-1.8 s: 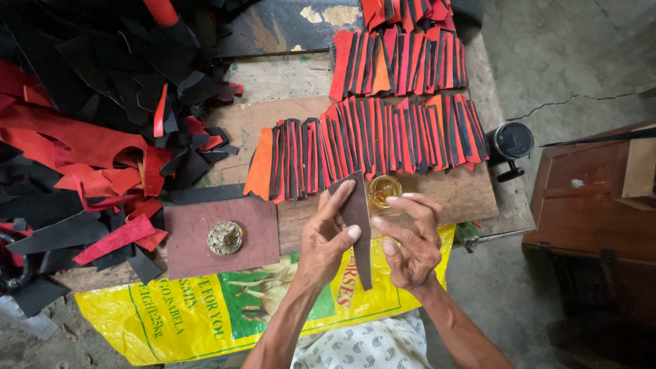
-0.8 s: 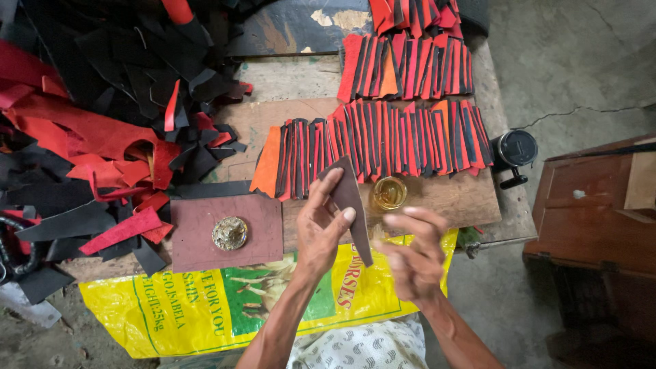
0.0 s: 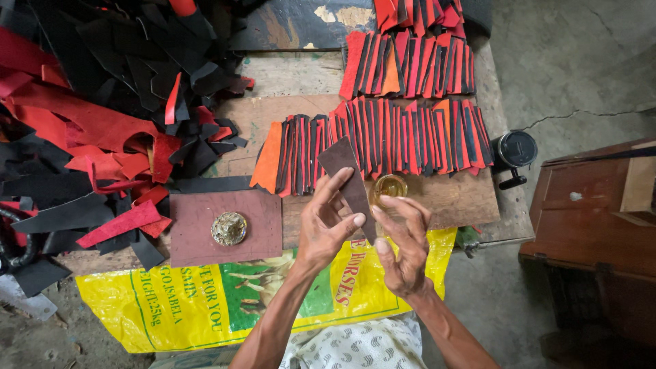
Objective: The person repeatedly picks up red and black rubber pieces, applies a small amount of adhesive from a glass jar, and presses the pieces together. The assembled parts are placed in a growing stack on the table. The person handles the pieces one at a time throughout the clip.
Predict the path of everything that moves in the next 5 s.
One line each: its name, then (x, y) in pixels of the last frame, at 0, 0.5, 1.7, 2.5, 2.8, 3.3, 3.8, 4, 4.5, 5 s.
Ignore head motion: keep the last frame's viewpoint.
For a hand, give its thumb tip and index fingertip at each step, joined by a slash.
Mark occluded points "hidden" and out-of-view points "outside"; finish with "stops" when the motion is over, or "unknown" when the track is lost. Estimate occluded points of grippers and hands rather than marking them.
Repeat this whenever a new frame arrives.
dark brown tapered rubber piece: (348, 184) (350, 182) (359, 196) (366, 173) (352, 50) (357, 55) (349, 68) stops
red pointed rubber piece: (382, 12) (382, 12) (382, 12) (382, 12) (382, 12) (382, 12) (382, 12) outside (358, 76) (311, 197)
left hand: (364, 218)/(349, 172) (367, 225)/(349, 169) (353, 219)/(351, 184) (343, 214)/(352, 175) (341, 71)/(348, 50) (349, 77)/(351, 60) (386, 29)/(376, 28) (409, 25)/(396, 19) outside (299, 152)/(297, 143)
right hand: (381, 241)/(376, 211) (372, 241)/(374, 208) (382, 227)/(374, 201) (431, 169)/(433, 138) (413, 174)/(420, 146) (410, 169)/(417, 143) (421, 159)/(428, 135) (421, 159)/(428, 135) (426, 206)/(415, 186) (408, 220)/(398, 208)

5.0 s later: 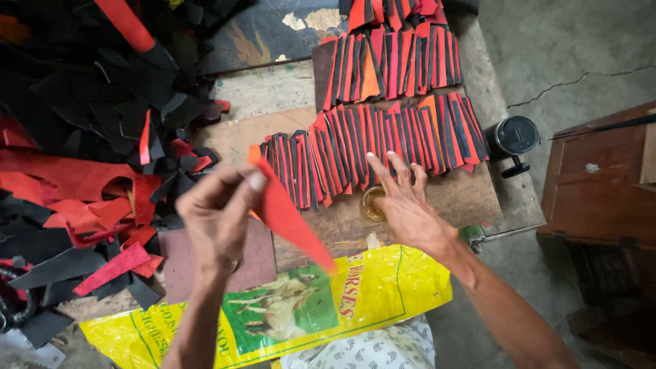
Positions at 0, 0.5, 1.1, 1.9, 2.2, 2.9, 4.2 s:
red pointed rubber piece: (287, 213) (317, 254) (336, 249) (339, 249) (337, 243) (333, 217) (314, 205)
left hand: (259, 177)/(256, 167) (312, 242)/(308, 223) (338, 259)/(335, 220) (341, 260)/(339, 218) (338, 253)/(334, 211) (343, 253)/(331, 209) (335, 253)/(308, 190)
right hand: (391, 221)/(380, 211) (400, 227)/(383, 213) (353, 230)/(350, 209) (361, 242)/(354, 224) (367, 245)/(349, 242) (364, 246)/(348, 234) (367, 258)/(348, 259)

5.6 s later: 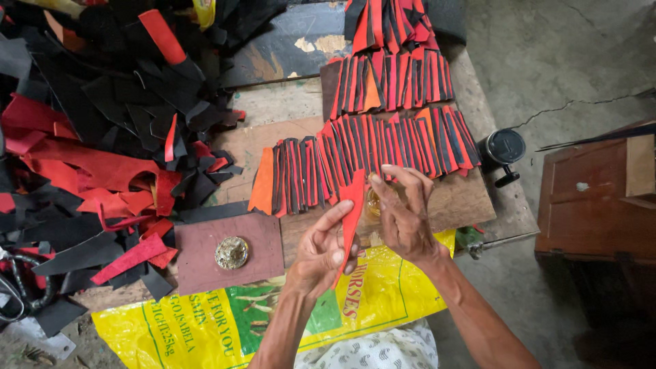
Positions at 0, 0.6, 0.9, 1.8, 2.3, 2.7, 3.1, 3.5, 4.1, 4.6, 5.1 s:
red pointed rubber piece: (351, 217) (291, 84) (320, 90) stops
black tapered rubber piece: (352, 21) (352, 21) (352, 21) (352, 21) (346, 17) (332, 59) (325, 155) (315, 192) (358, 236) stops
left hand: (341, 257)/(350, 205) (285, 105)/(283, 79) (316, 101)/(316, 83) (338, 42)/(344, 32) (342, 16)/(343, 3) (321, 82)/(321, 67) (326, 174)/(332, 145) (321, 206)/(318, 178) (358, 251)/(359, 204) (358, 251)/(361, 205) (357, 248)/(357, 199)
right hand: (387, 195)/(372, 172) (409, 194)/(409, 167) (395, 198)/(395, 169) (404, 178)/(406, 153) (415, 177)/(418, 154) (411, 206)/(399, 185) (394, 227)/(385, 209) (409, 223)/(402, 209) (378, 217)/(379, 198) (376, 220)/(373, 193) (374, 228)/(370, 209)

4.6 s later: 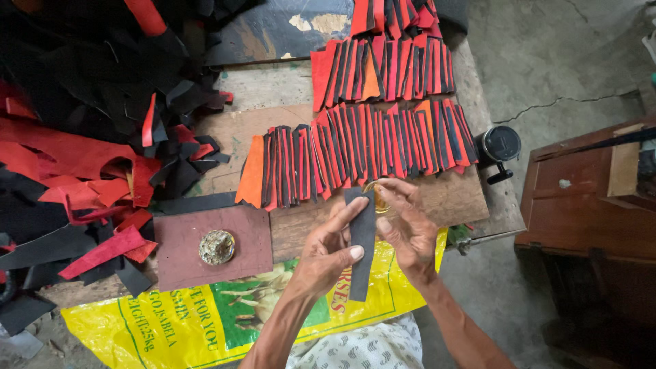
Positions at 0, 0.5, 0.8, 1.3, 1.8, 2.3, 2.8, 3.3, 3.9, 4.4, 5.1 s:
black tapered rubber piece: (362, 236) (360, 232) (359, 234) (356, 233) (350, 223) (340, 204) (331, 201) (323, 198) (327, 193) (324, 192) (321, 191)
left hand: (361, 253)/(364, 204) (361, 249)/(361, 197) (360, 253)/(361, 199) (359, 248)/(355, 193) (355, 239)/(343, 181) (353, 225)/(339, 185) (350, 230)/(331, 176) (346, 230)/(320, 170) (351, 225)/(321, 166) (350, 223)/(317, 166) (341, 224)/(315, 169)
right hand: (381, 222)/(379, 193) (379, 230)/(377, 211) (376, 233)/(379, 198) (375, 248)/(373, 217) (374, 258)/(371, 230) (372, 256)/(368, 222) (365, 253)/(365, 225) (413, 261)/(400, 244) (372, 253)/(365, 224) (368, 255)/(365, 228) (367, 270)/(362, 241)

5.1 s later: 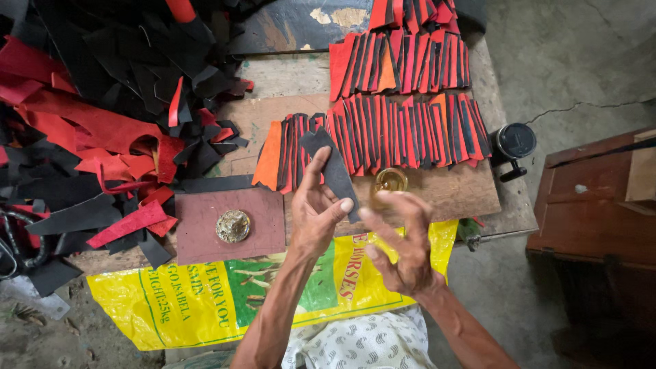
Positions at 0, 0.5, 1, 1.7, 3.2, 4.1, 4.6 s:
black tapered rubber piece: (332, 169) (356, 209) (318, 69) (334, 74) (326, 68) stops
glue-crusted round jar lid: (233, 225) (233, 225) hidden hidden (277, 218) (314, 205) (383, 180)
left hand: (350, 204)/(327, 153) (339, 244)/(363, 191) (317, 82)/(320, 51) (329, 87)/(336, 61) (266, 235)/(268, 194) (294, 206)/(316, 189) (384, 201)/(375, 164)
right hand: (372, 248)/(369, 219) (392, 186)/(381, 157) (402, 196)/(406, 168) (400, 187)/(402, 159) (281, 244)/(279, 205) (318, 235)/(320, 215) (402, 207)/(396, 190)

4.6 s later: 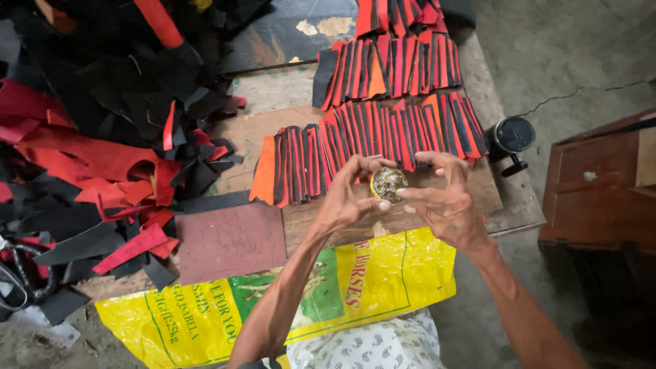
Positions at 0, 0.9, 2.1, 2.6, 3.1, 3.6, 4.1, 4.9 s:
glue-crusted round jar lid: (388, 184) (392, 191) (396, 195) (348, 192) (258, 225) stops
red notched rubber piece: (364, 15) (364, 15) (364, 15) (364, 15) (364, 15) (374, 2) (360, 11) (297, 200)
left hand: (390, 206)/(379, 169) (394, 215)/(394, 175) (397, 216)/(396, 179) (365, 222)/(335, 176) (264, 205)/(240, 161) (382, 23)/(369, 7) (360, 10)/outside (301, 174)/(294, 160)
right hand: (409, 211)/(402, 194) (405, 204)/(410, 195) (395, 224)/(438, 181) (376, 206)/(426, 171) (425, 213)/(456, 177) (424, 175)/(457, 144) (433, 175)/(451, 148) (416, 216)/(399, 195)

